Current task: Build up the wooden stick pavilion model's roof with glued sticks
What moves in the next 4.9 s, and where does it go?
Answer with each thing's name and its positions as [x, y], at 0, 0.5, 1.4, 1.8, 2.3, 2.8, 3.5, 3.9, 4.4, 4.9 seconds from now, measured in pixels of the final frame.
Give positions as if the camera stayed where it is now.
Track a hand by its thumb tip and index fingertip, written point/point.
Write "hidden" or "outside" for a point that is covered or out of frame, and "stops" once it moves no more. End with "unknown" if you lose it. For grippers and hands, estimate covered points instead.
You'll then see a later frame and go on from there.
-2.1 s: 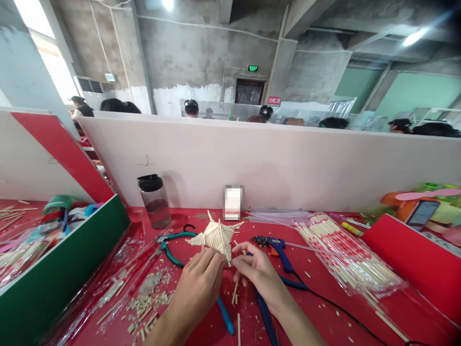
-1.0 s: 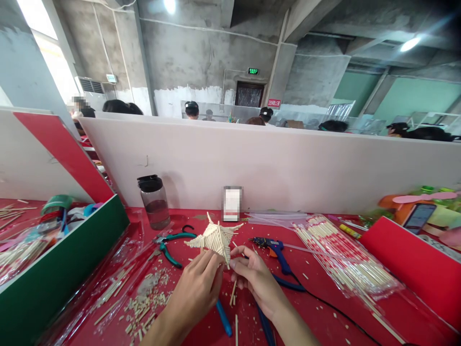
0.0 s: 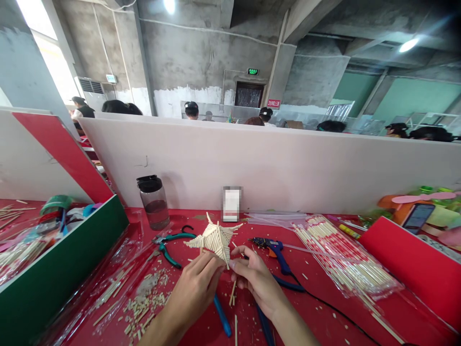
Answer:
wooden stick pavilion model: [215, 238] [214, 239] [215, 238] [215, 238] [215, 238] [215, 238] [212, 238] [204, 235] stops
blue hot glue gun: [274, 247] [274, 247] [274, 247] [274, 247] [274, 247] [274, 247] [277, 238] [273, 232] [268, 242] [265, 265]
left hand: [219, 267]/[225, 272] [218, 264]/[222, 271] [204, 267]/[202, 275] [207, 267]/[205, 275] [207, 269]/[205, 276] [202, 259]/[200, 268] [206, 261]/[204, 267] [202, 258]/[201, 264] [206, 263]/[206, 268] [206, 266]/[207, 270]
right hand: [229, 261]/[234, 257] [228, 261]/[234, 257] [262, 277]/[276, 289] [231, 276]/[233, 268] [226, 292]/[226, 295] [249, 311]/[254, 325] [276, 246]/[277, 251] [274, 253]/[271, 250] [263, 262]/[262, 260] [258, 270]/[267, 270]

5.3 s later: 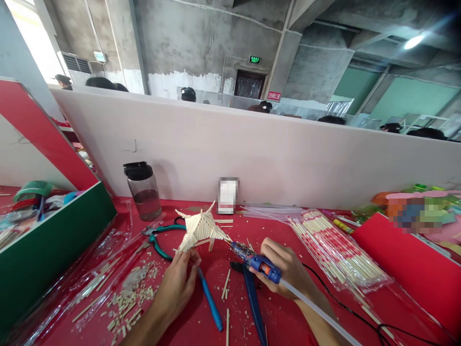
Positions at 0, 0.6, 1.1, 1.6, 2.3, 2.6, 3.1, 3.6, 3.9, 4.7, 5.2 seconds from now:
blue hot glue gun: [258, 262] [254, 262] [257, 263] [256, 264] [254, 265] [261, 259] [256, 268] [261, 267] [254, 268] [272, 232] [264, 241]
right hand: [251, 264]/[261, 266] [250, 263]/[260, 265] [251, 263]/[263, 266] [254, 264]/[262, 266] [247, 268]/[257, 267] [254, 262]/[263, 267] [253, 273]/[264, 278] [263, 264]/[251, 270] [257, 274]/[258, 283] [274, 246]/[276, 247] [267, 248]/[269, 243]

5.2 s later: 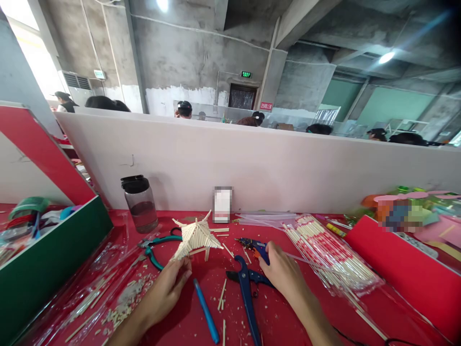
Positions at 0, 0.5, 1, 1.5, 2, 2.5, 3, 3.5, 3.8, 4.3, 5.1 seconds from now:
left hand: [191, 269]/[189, 277] [192, 269]/[189, 278] [192, 271]/[191, 280] [190, 278]/[190, 288] [208, 266]/[209, 274] [208, 266]/[210, 271] [207, 265]/[209, 270] [207, 265]/[208, 270] [207, 265]/[208, 269] [208, 266]/[208, 270] [203, 268]/[203, 270]
right hand: [262, 255]/[264, 251] [224, 255]/[219, 247] [221, 272]/[219, 270] [220, 273]/[214, 259] [219, 272]/[212, 259] [219, 273]/[212, 259] [219, 273]/[212, 260] [218, 273]/[211, 261] [218, 274]/[211, 261] [219, 274]/[211, 261] [220, 273]/[213, 258]

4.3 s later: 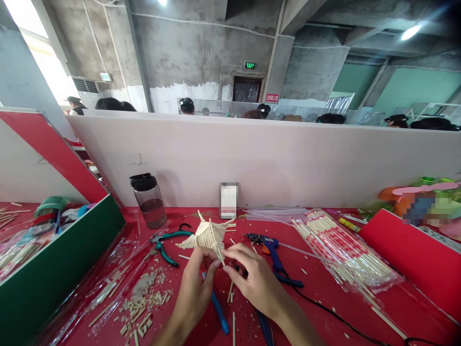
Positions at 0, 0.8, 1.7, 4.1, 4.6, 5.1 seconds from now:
left hand: [216, 260]/[216, 264] [211, 262]/[212, 264] [195, 258]/[194, 258] [149, 280]/[159, 279] [154, 276]/[161, 278] [152, 274]/[158, 270]
right hand: [227, 268]/[219, 256] [228, 267]/[221, 253] [226, 270]/[219, 269] [223, 288]/[228, 298] [222, 289]/[228, 300] [223, 292]/[229, 303]

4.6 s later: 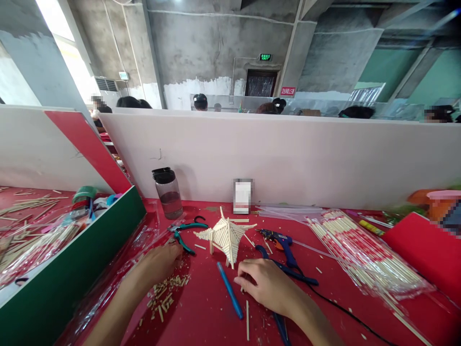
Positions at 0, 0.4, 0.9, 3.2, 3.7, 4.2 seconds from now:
left hand: [173, 261]/[179, 263] [172, 258]/[177, 256] [184, 257]/[185, 255] [156, 280]/[164, 284] unknown

